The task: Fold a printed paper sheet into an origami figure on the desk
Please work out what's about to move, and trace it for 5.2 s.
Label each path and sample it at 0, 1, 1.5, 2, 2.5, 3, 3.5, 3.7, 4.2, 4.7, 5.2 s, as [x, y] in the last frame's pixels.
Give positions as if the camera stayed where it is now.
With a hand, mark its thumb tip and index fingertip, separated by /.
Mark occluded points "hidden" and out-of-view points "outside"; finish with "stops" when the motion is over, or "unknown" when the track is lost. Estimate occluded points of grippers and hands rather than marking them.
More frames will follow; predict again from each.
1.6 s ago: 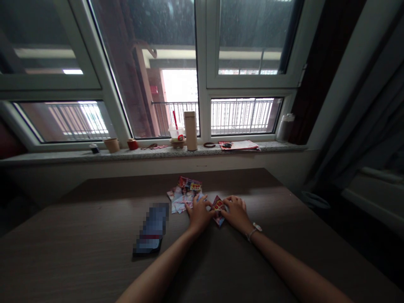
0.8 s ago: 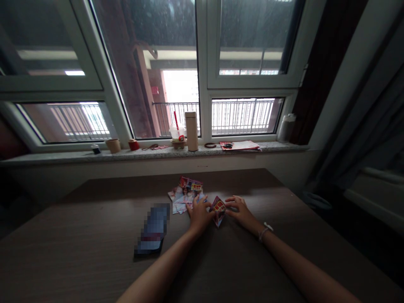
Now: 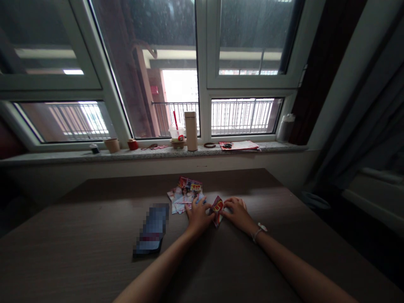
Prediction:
left hand: [214, 214]/[213, 210] [219, 223]/[213, 208] [219, 223]/[212, 208] [220, 223]/[213, 208] [221, 224]/[212, 208] [222, 226]/[215, 208] stops
right hand: [220, 209]/[221, 210] [223, 210]/[223, 211] [223, 209]/[223, 210] [222, 209]/[223, 212] [223, 208]/[222, 208] [223, 206]/[222, 207] [222, 203]/[222, 206] [222, 203]/[222, 205] [223, 200]/[224, 204] [223, 199]/[224, 202] [224, 198]/[225, 201]

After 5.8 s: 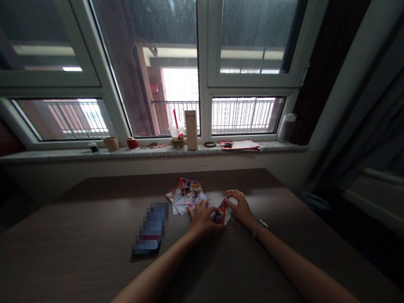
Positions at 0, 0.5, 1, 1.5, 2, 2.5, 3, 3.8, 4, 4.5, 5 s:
left hand: [225, 229]/[218, 212] [222, 223]/[214, 209] [222, 222]/[214, 209] [219, 217]/[216, 207] [213, 212]/[217, 210] stops
right hand: [225, 198]/[226, 201] [225, 203]/[224, 205] [226, 210]/[226, 211] [229, 206]/[226, 206] [229, 206]/[226, 207] [225, 208]/[224, 209] [223, 212]/[222, 212] [224, 212]/[223, 212] [223, 212]/[223, 212] [217, 220]/[222, 212] [216, 222]/[222, 212]

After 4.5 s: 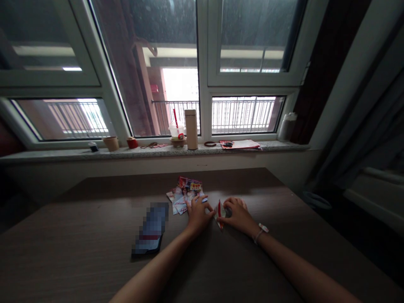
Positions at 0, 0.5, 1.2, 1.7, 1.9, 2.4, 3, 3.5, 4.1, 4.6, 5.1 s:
folded printed origami paper: [220, 214] [220, 214] [222, 217] [224, 218] [224, 218] [224, 217] [221, 217] [220, 219] [219, 222] stops
right hand: [218, 220]/[223, 212] [217, 221]/[223, 211] [223, 209]/[223, 210] [222, 205]/[223, 208] [222, 204]/[221, 203] [225, 199]/[222, 202] [223, 210]/[223, 212] [222, 212]/[222, 213] [221, 215]/[220, 217] stops

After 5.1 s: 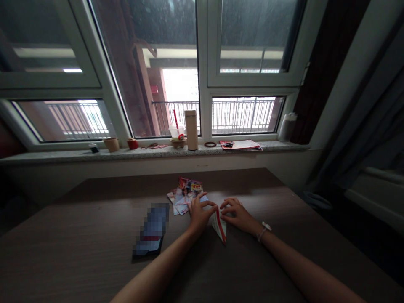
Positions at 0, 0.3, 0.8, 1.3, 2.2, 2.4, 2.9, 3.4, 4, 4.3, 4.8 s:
folded printed origami paper: [219, 224] [218, 222] [222, 210] [222, 214] [223, 216] [222, 217] [222, 218] [221, 218] [220, 215] stops
right hand: [221, 218]/[221, 219] [221, 221]/[221, 219] [227, 208]/[227, 210] [226, 210]/[226, 211] [223, 210]/[224, 210] [222, 209]/[223, 211] [222, 211]/[222, 210] stops

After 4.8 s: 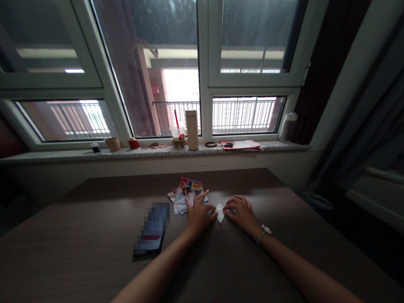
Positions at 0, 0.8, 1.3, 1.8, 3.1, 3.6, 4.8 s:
left hand: [215, 214]/[216, 210] [220, 225]/[215, 209] [215, 218]/[214, 209] [214, 217]/[213, 211] [213, 211]/[214, 212] [212, 212]/[214, 210] [216, 216]/[218, 214]
right hand: [225, 212]/[223, 211] [223, 217]/[223, 211] [221, 226]/[223, 211] [228, 216]/[223, 212] [226, 210]/[227, 213] [226, 211]/[223, 209] [224, 215]/[221, 215]

